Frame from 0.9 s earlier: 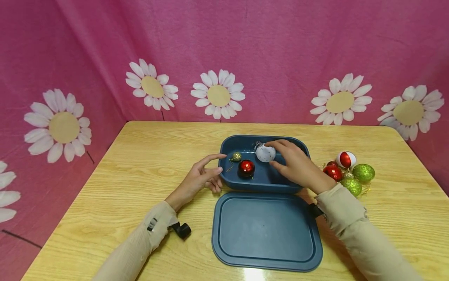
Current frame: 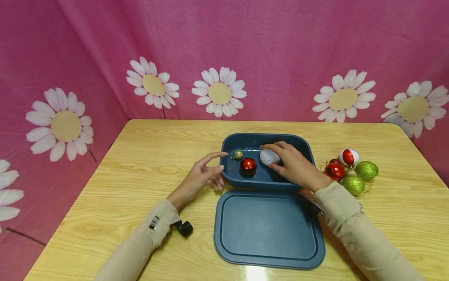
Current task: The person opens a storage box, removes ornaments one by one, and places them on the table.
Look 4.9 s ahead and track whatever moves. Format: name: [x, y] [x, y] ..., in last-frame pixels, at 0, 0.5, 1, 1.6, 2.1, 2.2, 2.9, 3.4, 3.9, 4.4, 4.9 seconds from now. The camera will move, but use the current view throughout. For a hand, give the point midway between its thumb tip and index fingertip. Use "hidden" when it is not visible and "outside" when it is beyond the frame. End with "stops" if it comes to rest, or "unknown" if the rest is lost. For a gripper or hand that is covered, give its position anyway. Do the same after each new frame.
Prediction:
white speckled egg ornament: [269, 157] [269, 157] [269, 158] [274, 156] [281, 160] [284, 161] [296, 165] [305, 167] [315, 166] [334, 164] [355, 164]
right hand: [266, 156] [266, 156] [265, 156] [271, 154] [277, 158] [280, 160] [292, 165] [300, 166] [311, 167] [327, 165] [348, 164]

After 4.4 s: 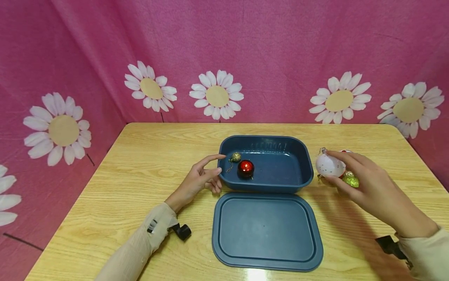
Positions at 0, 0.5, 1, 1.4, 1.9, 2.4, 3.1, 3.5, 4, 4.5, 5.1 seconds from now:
white speckled egg ornament: [330, 165] [351, 165] [371, 173] [372, 183] stops
right hand: [323, 166] [344, 165] [363, 171] [365, 181] [360, 184] [362, 184] [369, 174] [349, 172] [318, 167] [294, 161] [274, 161]

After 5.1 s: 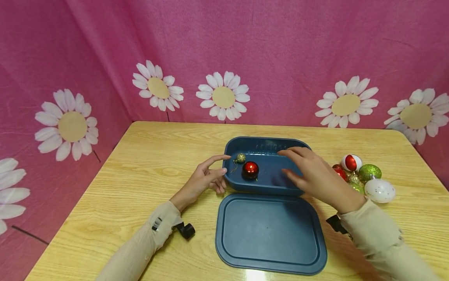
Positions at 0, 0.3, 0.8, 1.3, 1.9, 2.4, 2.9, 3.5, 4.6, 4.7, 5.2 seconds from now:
shiny red egg ornament: [250, 170] [250, 170] [250, 170] [251, 169] [255, 165] [257, 163] [259, 162] [263, 162] [283, 167] [284, 167] [296, 170]
right hand: [280, 162] [269, 165] [255, 165] [251, 166] [256, 163] [257, 162] [257, 162] [261, 163] [280, 168] [282, 168] [294, 170]

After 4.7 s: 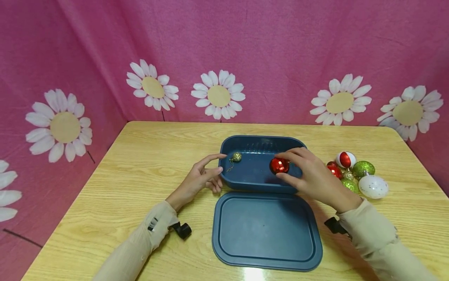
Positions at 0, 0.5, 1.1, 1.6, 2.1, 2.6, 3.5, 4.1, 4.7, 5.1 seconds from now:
shiny red egg ornament: [279, 165] [291, 168] [308, 170] [328, 175] [355, 178] [370, 184] [352, 193] stops
right hand: [277, 166] [290, 168] [305, 172] [324, 176] [351, 179] [364, 182] [349, 193] [347, 192] [350, 188] [344, 188]

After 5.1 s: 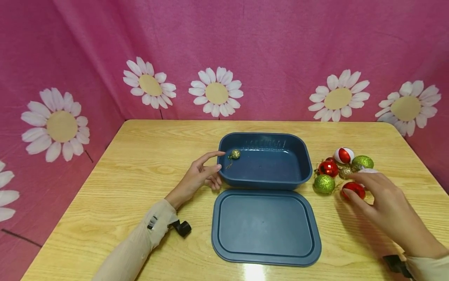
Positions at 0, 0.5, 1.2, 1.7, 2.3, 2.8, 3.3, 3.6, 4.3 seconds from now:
small gold glitter ball ornament: [235, 155] [235, 155] [235, 155] [235, 155] [235, 155] [235, 155] [235, 155] [233, 152] [239, 164]
right hand: [342, 184] [323, 185] [294, 176] [279, 167] [262, 160] [246, 154] [237, 157] [237, 158] [237, 163]

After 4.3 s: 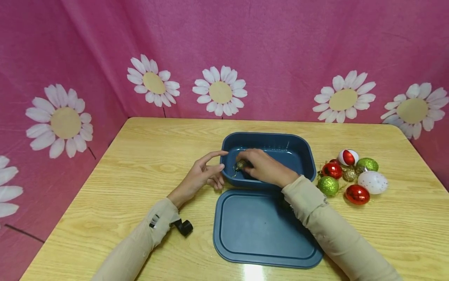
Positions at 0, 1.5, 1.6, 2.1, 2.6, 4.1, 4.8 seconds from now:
small gold glitter ball ornament: [242, 164] [248, 165] [249, 164] [261, 164] [270, 167] [301, 168] [341, 166]
right hand: [240, 163] [247, 163] [249, 164] [259, 165] [267, 168] [297, 168] [332, 166]

